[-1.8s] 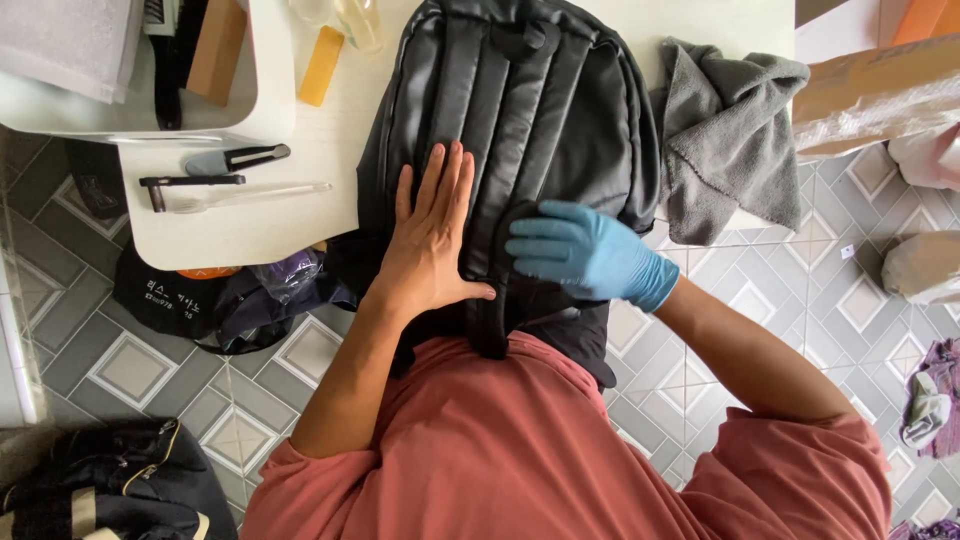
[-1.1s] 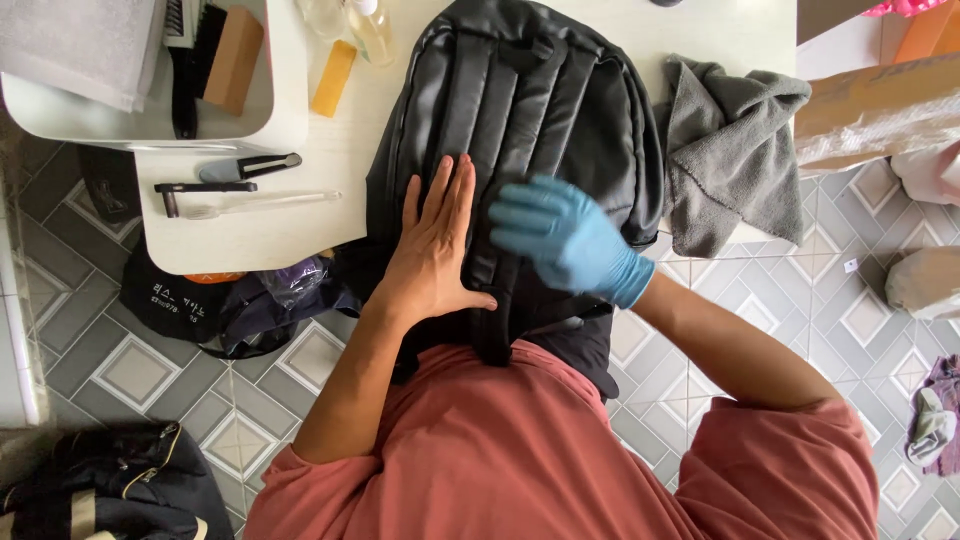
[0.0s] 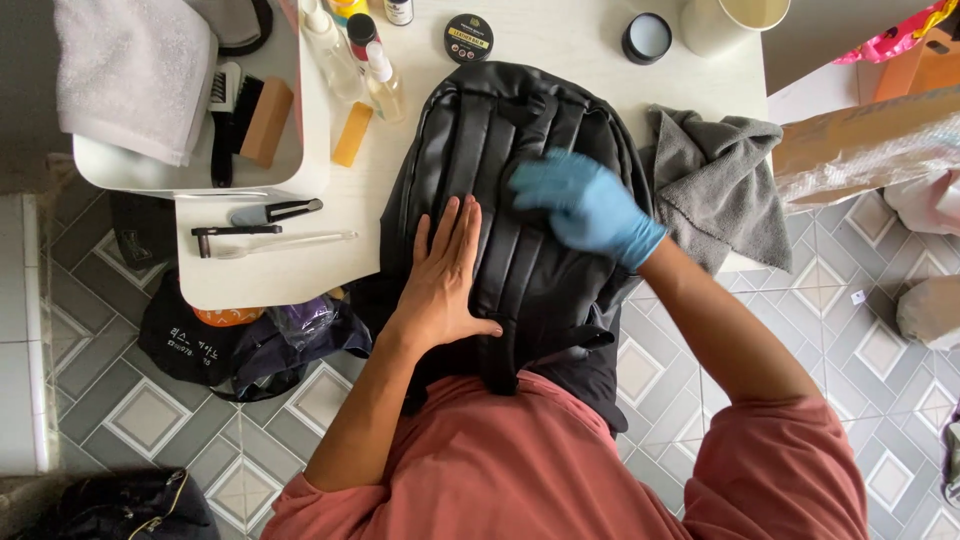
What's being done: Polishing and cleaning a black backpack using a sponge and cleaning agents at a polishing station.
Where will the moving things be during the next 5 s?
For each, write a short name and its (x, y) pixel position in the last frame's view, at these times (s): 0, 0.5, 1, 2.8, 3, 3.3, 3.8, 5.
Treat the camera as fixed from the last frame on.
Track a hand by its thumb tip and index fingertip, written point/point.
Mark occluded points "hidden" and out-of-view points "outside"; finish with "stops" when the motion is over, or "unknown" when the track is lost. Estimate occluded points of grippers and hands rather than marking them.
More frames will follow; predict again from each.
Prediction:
round black sponge: (528, 183) (550, 157) (526, 290) (704, 77) (671, 56) (636, 32) (667, 18) (558, 177)
left hand: (497, 338)/(478, 204) (499, 335)/(476, 204) (507, 331)/(483, 203) (580, 110)/(575, 88) (580, 113)/(573, 89) (578, 114)/(574, 90) (580, 118)/(573, 93) (563, 117)/(566, 99)
right hand: (549, 211)/(513, 204) (570, 188)/(528, 163) (551, 322)/(509, 298) (708, 85)/(709, 76) (668, 26)/(669, 27) (633, 56)/(647, 19) (655, 18)/(673, 37) (584, 204)/(544, 175)

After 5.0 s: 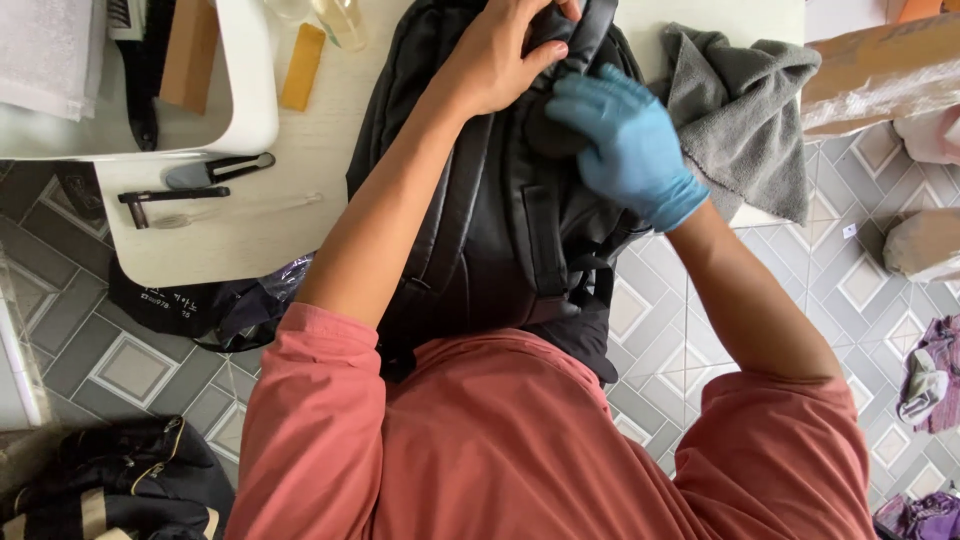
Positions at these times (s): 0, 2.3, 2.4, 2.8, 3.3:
round black sponge: (555, 126) (563, 220) (568, 186) (610, 106) (560, 304)
right hand: (584, 160)/(539, 124) (571, 265)/(544, 250) (584, 214)/(547, 207) (620, 127)/(596, 100) (578, 313)/(538, 307)

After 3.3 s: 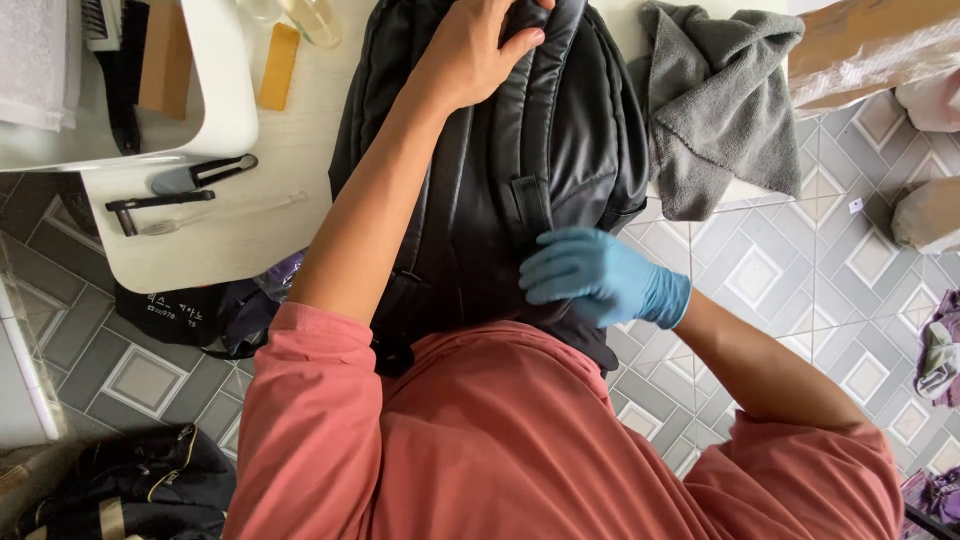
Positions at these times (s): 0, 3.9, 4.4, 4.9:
round black sponge: (549, 288) (533, 238) (518, 145) (566, 111)
right hand: (567, 296)/(528, 292) (547, 273)/(506, 253) (538, 190)/(491, 158) (585, 137)/(552, 111)

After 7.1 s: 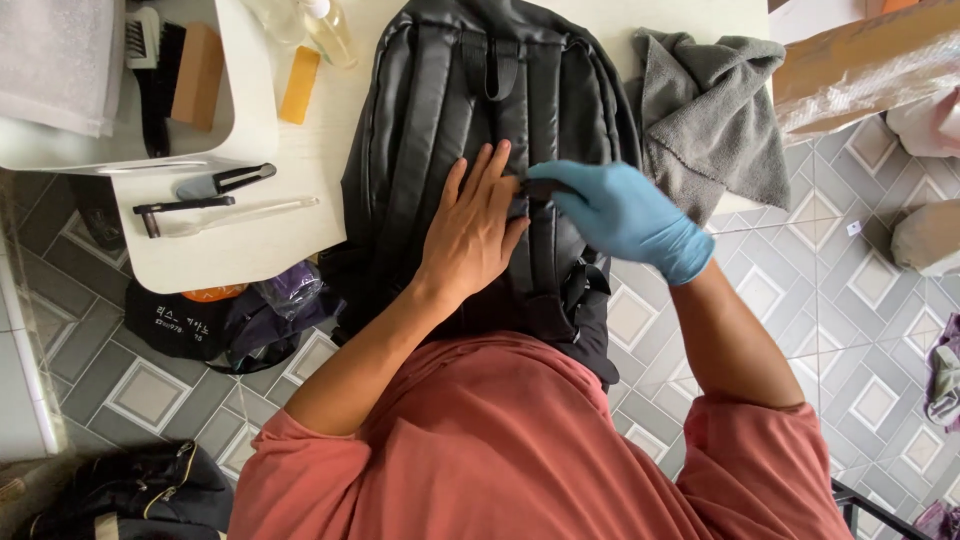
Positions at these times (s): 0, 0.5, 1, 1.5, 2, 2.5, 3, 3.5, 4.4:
round black sponge: (543, 187) (515, 117) (488, 125) (469, 127) (493, 96) (503, 80) (512, 82) (560, 35) (482, 39)
left hand: (527, 219)/(519, 193) (526, 220)/(518, 181) (526, 221)/(518, 178) (524, 223)/(514, 182) (524, 225)/(518, 186) (525, 220)/(520, 182) (459, 106)/(474, 66) (485, 28)/(473, 42) (490, 5)/(442, 30)
right hand: (553, 186)/(531, 152) (522, 131)/(486, 117) (496, 125)/(462, 118) (470, 131)/(440, 106) (490, 124)/(465, 105) (514, 120)/(487, 91) (505, 148)/(511, 72) (563, 59)/outside (509, 68)/(475, 36)

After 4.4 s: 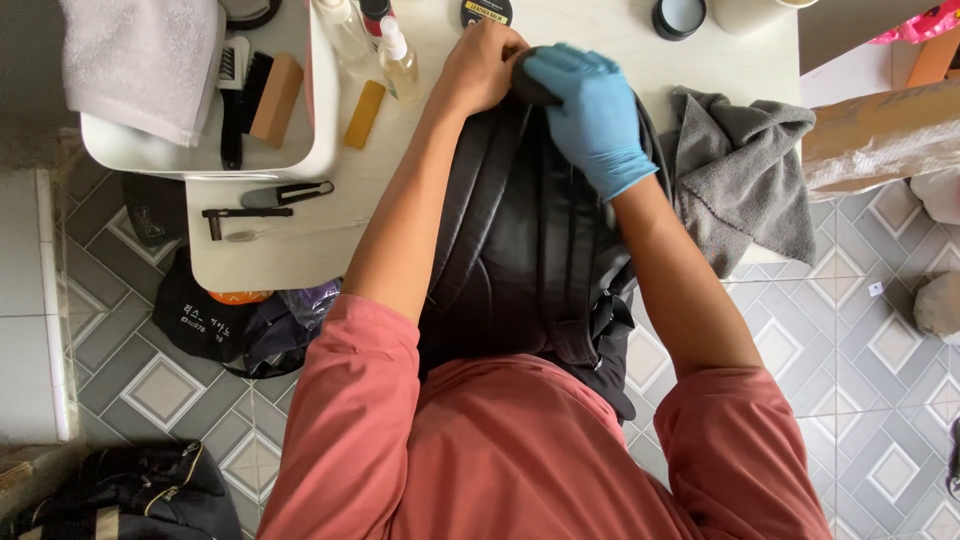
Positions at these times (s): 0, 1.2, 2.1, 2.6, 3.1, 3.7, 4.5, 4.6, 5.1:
round black sponge: (535, 77) (539, 88) (574, 305) (579, 181) (628, 325) (659, 131) (616, 185) (547, 258) (619, 279)
right hand: (558, 104)/(530, 73) (568, 111)/(529, 94) (611, 317)/(543, 313) (592, 219)/(552, 180) (644, 337)/(625, 318) (662, 154)/(650, 113) (612, 216)/(583, 190) (557, 290)/(520, 278) (622, 311)/(600, 287)

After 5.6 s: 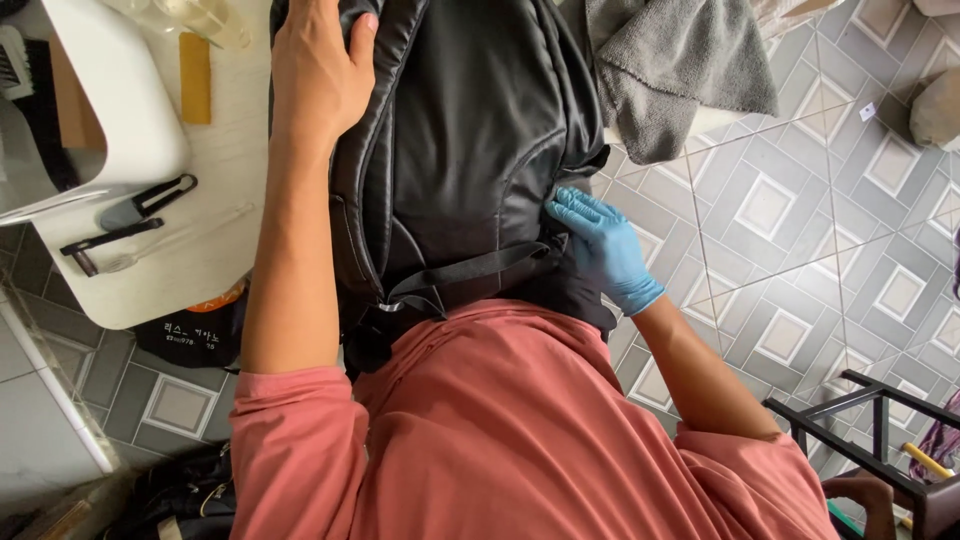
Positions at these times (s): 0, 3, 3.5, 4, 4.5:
black backpack: (447, 143) (446, 153) (429, 145) (425, 143) (424, 137)
round black sponge: (567, 204) (557, 250) (448, 107) (522, 72) (494, 74)
left hand: (366, 15)/outside (366, 17)/(347, 2) (363, 20)/outside stops
right hand: (578, 229)/(550, 207) (590, 267)/(538, 248) (448, 165)/(428, 139) (481, 127)/(499, 93) (441, 143)/(425, 77)

